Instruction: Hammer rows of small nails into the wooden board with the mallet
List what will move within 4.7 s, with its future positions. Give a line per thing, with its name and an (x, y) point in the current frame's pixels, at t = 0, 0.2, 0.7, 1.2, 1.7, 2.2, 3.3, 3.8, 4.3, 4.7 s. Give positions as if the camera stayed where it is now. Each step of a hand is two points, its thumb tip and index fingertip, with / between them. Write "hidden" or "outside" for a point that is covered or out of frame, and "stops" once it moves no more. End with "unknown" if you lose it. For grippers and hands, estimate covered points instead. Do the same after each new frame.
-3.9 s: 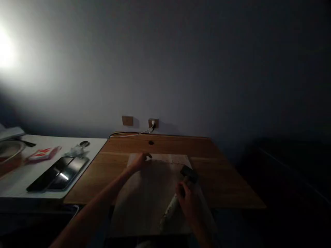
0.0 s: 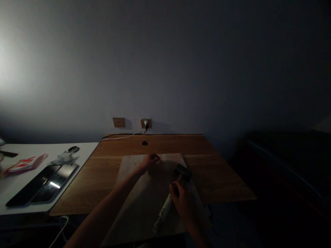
mallet with black head and pale handle: (172, 193) (172, 193) (172, 193) (172, 193) (172, 193) (172, 193) (172, 193) (155, 186) (116, 184) (115, 185)
light wooden board: (152, 191) (152, 191) (152, 191) (152, 191) (152, 191) (152, 191) (153, 189) (143, 188) (111, 187) (110, 188)
bunch of small nails: hidden hidden hidden hidden hidden hidden (149, 175) (141, 172) (105, 172) (105, 171)
left hand: (159, 158)/(159, 160) (158, 162)/(161, 161) (162, 152)/(161, 157) (164, 161)/(166, 161) (170, 159)/(170, 160) (171, 151)/(169, 156) (130, 203)/(137, 194) (112, 210)/(120, 198) (68, 203)/(73, 197) (68, 199)/(74, 193)
right hand: (172, 184)/(170, 184) (172, 184)/(170, 184) (171, 185)/(171, 184) (172, 184)/(170, 183) (172, 185)/(171, 183) (172, 185)/(171, 182) (183, 200)/(180, 189) (181, 197)/(180, 187) (149, 201)/(151, 188) (147, 204)/(145, 193)

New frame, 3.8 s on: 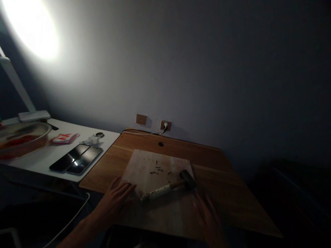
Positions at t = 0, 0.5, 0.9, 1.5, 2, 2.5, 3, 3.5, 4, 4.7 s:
mallet with black head and pale handle: (170, 187) (136, 175) (135, 175) (169, 187) (179, 197) (182, 206) (201, 211) (199, 210) stops
light wooden board: (158, 185) (130, 176) (130, 176) (157, 185) (166, 194) stops
bunch of small nails: (159, 169) (127, 161) (127, 160) (152, 170) (166, 180) (166, 180) (166, 180) (166, 180) (166, 180) hidden
left hand: (130, 197)/(137, 188) (97, 179)/(99, 175) (97, 176)/(100, 172) (129, 196)/(132, 186) (137, 188)/(142, 180) (162, 175)/(168, 174) (165, 174)/(166, 179) (165, 175)/(168, 177) (165, 177)/(167, 177) (162, 173)/(167, 171)
right hand: (195, 205)/(193, 195) (163, 199)/(165, 187) (162, 201)/(160, 190) (198, 202)/(197, 197) (203, 210)/(200, 204) (180, 198)/(175, 202) (196, 209)/(194, 204) (195, 207)/(191, 204) stops

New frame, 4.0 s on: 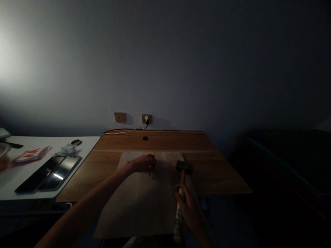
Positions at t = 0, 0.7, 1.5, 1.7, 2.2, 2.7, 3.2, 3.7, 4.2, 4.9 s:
left hand: (150, 170)/(151, 170) (145, 167)/(149, 164) (143, 177)/(149, 175) (147, 176)/(153, 175) (148, 173)/(155, 167) (151, 177)/(157, 166) (160, 177)/(162, 179) (156, 168)/(161, 169) (153, 170)/(160, 172) (152, 170)/(158, 170)

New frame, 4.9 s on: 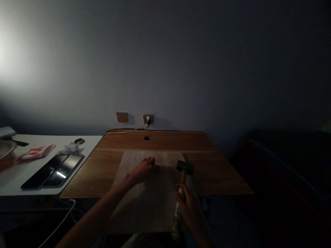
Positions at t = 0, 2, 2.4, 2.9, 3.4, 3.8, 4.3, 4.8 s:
mallet with black head and pale handle: (181, 191) (185, 180) (185, 180) (181, 175) (178, 174) stops
left hand: (153, 169)/(160, 169) (169, 159)/(174, 158) (169, 159)/(174, 154) stops
right hand: (176, 190)/(174, 186) (180, 177)/(181, 176) (182, 174)/(181, 177) (175, 173)/(181, 168) (174, 176)/(179, 164) stops

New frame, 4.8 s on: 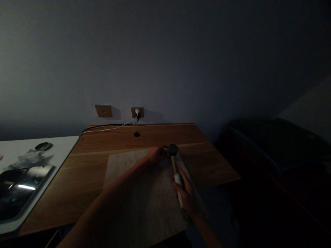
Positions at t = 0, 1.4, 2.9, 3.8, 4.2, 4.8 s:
left hand: (163, 156)/(168, 149) (163, 157)/(168, 151) (158, 159)/(163, 151) (152, 168)/(154, 167) (155, 157)/(159, 158) (158, 156)/(165, 152)

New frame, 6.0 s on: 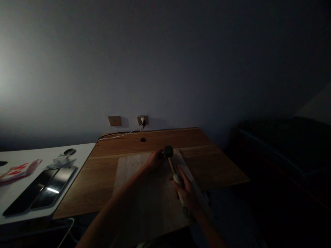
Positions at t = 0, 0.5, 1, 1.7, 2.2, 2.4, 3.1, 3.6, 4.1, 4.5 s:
mallet with black head and pale handle: (176, 177) (174, 177) (175, 177) (177, 176) (177, 176) (177, 176) (173, 175) (169, 176) (169, 177) (171, 175)
left hand: (163, 158)/(165, 154) (161, 159)/(165, 154) (162, 158)/(165, 156) (157, 164)/(160, 159) (153, 165)/(158, 165) (156, 161)/(159, 159) (156, 161)/(160, 159) (156, 160)/(159, 153) (156, 161)/(159, 153) (154, 170)/(158, 164)
right hand: (173, 180)/(175, 166) (172, 180)/(171, 169) (173, 181)/(172, 169) (174, 179)/(175, 167) (174, 179)/(174, 167) (174, 179)/(174, 168) (170, 179)/(170, 166) (166, 179)/(167, 166) (165, 180)/(166, 167) (167, 178)/(168, 165)

